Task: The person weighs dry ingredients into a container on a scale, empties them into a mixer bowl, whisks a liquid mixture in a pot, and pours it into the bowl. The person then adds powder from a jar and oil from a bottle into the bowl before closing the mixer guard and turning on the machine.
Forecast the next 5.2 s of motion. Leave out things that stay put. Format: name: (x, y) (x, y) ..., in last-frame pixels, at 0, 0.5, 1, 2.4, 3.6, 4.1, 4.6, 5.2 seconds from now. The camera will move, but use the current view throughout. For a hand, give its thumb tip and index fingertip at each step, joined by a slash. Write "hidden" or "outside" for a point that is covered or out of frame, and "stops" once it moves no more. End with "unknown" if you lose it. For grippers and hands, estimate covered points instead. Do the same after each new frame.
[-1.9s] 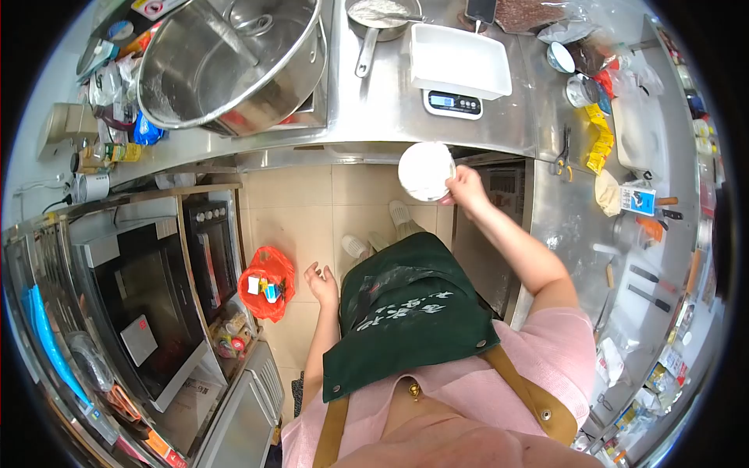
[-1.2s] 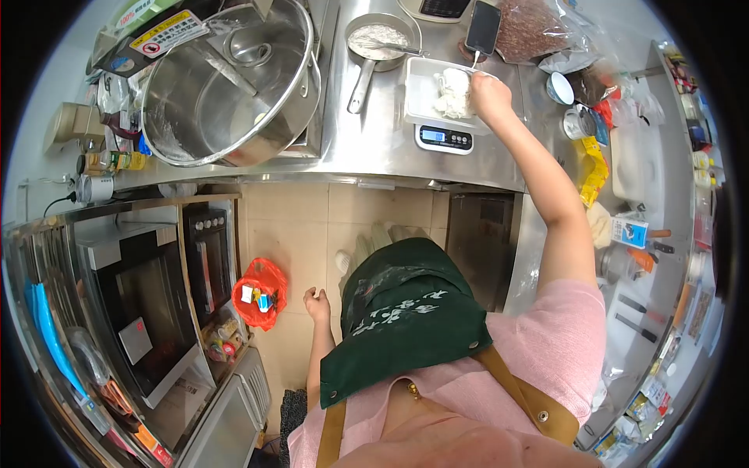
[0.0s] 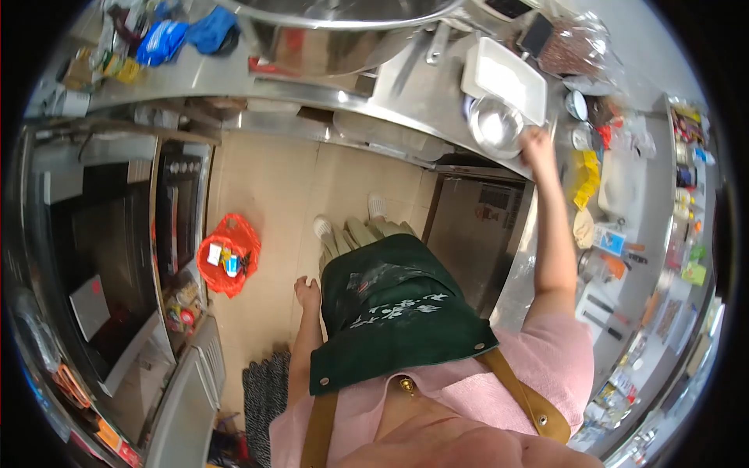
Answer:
small steel scoop bowl: (495, 125) (415, 127) (413, 113) (399, 150) (540, 88) (524, 83) (530, 83) (536, 82)
left hand: (313, 280)/(305, 278) (318, 243)/(309, 242) (317, 231)/(310, 229) (304, 275)/(293, 273) (306, 281)/(294, 282) (302, 289)/(290, 291) (299, 293)/(287, 296) (293, 295)/(283, 298)
right hand: (522, 136)/(520, 143) (417, 119)/(424, 117) (419, 100)/(420, 106) (412, 160)/(410, 159) (557, 103)/(552, 101) (539, 85)/(539, 85) (541, 80)/(540, 82) (551, 74)/(550, 77)

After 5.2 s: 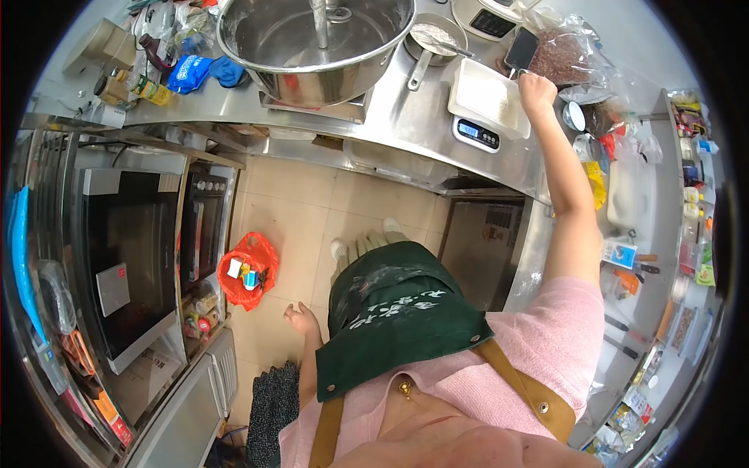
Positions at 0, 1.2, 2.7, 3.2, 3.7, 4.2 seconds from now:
small steel scoop bowl: (515, 94) (413, 163) (390, 123) (394, 142) (383, 178) (474, 128)
left hand: (299, 303)/(290, 305) (310, 293)/(301, 295) (335, 260)/(327, 259) (336, 269)/(327, 269) (313, 288)/(302, 287) (309, 279)/(295, 278)
right hand: (528, 83)/(528, 86) (433, 168)/(429, 173) (394, 127)/(396, 127) (399, 152)/(400, 151) (394, 188)/(390, 186) (491, 143)/(485, 143)

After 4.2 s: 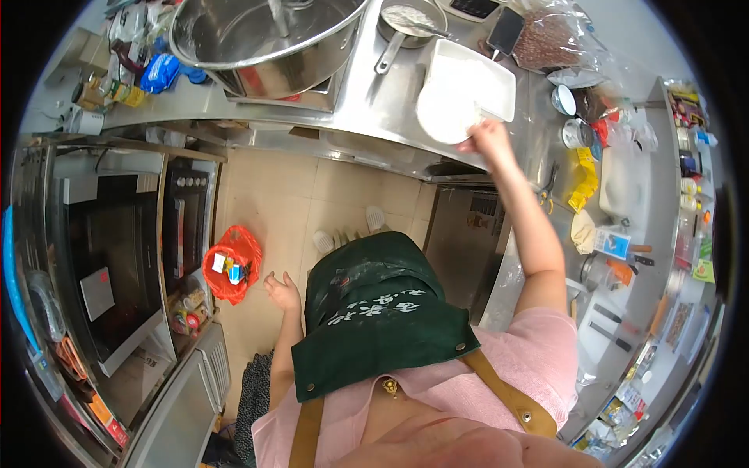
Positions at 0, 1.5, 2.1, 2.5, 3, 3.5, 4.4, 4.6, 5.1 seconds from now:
small steel scoop bowl: (448, 111) (509, 71) (512, 71) (495, 85) (378, 140) (389, 99) (394, 130) (392, 139) (386, 168)
left hand: (285, 273)/(272, 273) (283, 280)/(271, 283) (284, 281)/(273, 283) (287, 282)/(277, 284) (310, 261)/(301, 262) (312, 246)/(304, 244) (317, 250)/(306, 249) (309, 255)/(299, 254) (285, 272)/(272, 270)
right hand: (468, 127)/(461, 128) (521, 74)/(522, 78) (528, 77)/(531, 80) (516, 100)/(510, 108) (390, 143)/(389, 148) (392, 104)/(395, 103) (399, 139)/(399, 138) (399, 147)/(399, 146) (401, 183)/(396, 182)

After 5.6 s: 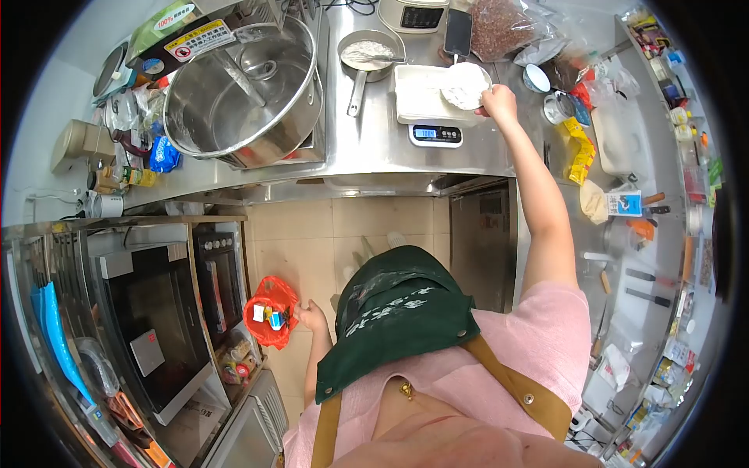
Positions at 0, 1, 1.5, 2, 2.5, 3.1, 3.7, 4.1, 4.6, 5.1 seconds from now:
small steel scoop bowl: (466, 87) (444, 85) (457, 84) (479, 78) (473, 79) (465, 84) (487, 76) (476, 77) (441, 79) (455, 69)
left hand: (310, 301)/(298, 303) (314, 314)/(302, 317) (315, 315)/(303, 318) (315, 315)/(304, 318) (317, 311)/(305, 315) (319, 313)/(307, 316) (320, 314)/(308, 317) stops
right hand: (488, 95)/(483, 99) (458, 86)/(460, 86) (473, 83)/(476, 85) (500, 81)/(502, 81) (491, 80)/(492, 81) (481, 85)/(483, 87) (503, 78)/(507, 80) (494, 80)/(499, 80) (459, 78)/(463, 79) (470, 68)/(474, 72)

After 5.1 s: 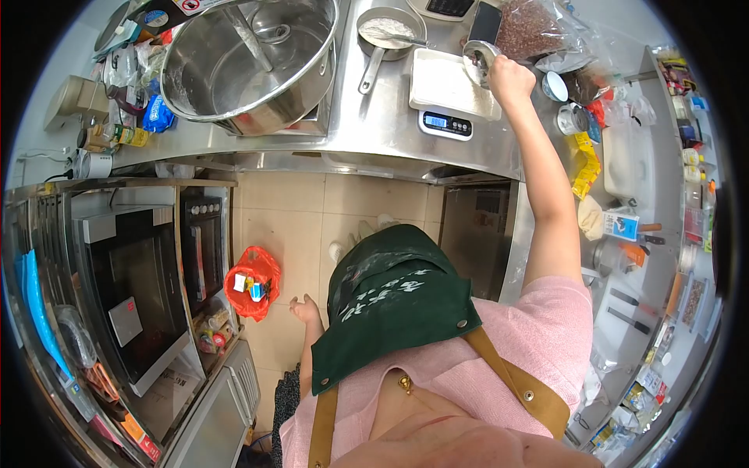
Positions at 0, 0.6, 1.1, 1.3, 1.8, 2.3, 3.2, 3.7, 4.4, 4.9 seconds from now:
small steel scoop bowl: (481, 63) (480, 65) (490, 80) (390, 176) (383, 134) (370, 150) (384, 171) (496, 85) (470, 76) (497, 77)
left hand: (305, 295)/(293, 298) (305, 293)/(293, 295) (307, 296)/(295, 298) (320, 295)/(309, 297) (329, 270)/(319, 271) (325, 267)/(315, 268) (298, 296)/(286, 295) (300, 283)/(287, 283) (304, 293)/(292, 295) (303, 291)/(290, 293)
right hand: (497, 65)/(500, 70) (501, 68)/(504, 73) (511, 92)/(515, 99) (412, 170)/(410, 177) (381, 128)/(383, 127) (379, 147)/(381, 148) (408, 176)/(403, 179) (515, 88)/(517, 87) (487, 76)/(490, 79) (512, 78)/(513, 80)

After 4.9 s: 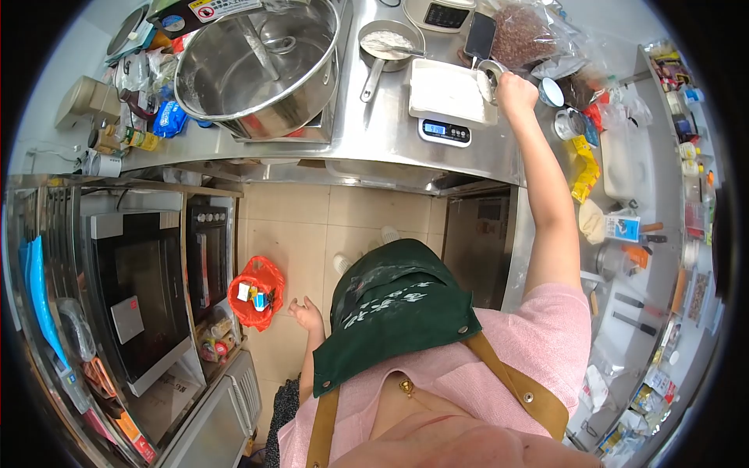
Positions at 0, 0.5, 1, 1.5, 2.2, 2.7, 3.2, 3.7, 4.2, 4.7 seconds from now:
small steel scoop bowl: (490, 82) (500, 80) (481, 119) (395, 172) hidden hidden (374, 191) (487, 100) (465, 80) (480, 80)
left hand: (305, 297)/(293, 299) (305, 299)/(293, 301) (306, 299)/(295, 301) (324, 286)/(314, 287) (333, 272)/(325, 272) (329, 277)/(319, 276) (309, 297)/(296, 294) (309, 286)/(296, 283) (305, 291)/(291, 289) (305, 287)/(291, 285)
right hand: (505, 82)/(507, 85) (513, 84)/(516, 87) (502, 128)/(501, 136) (409, 168)/(409, 170) (415, 156)/(416, 157) (411, 159)/(408, 159) (389, 201)/(384, 202) (506, 113)/(500, 117) (485, 86)/(486, 87) (497, 86)/(499, 88)

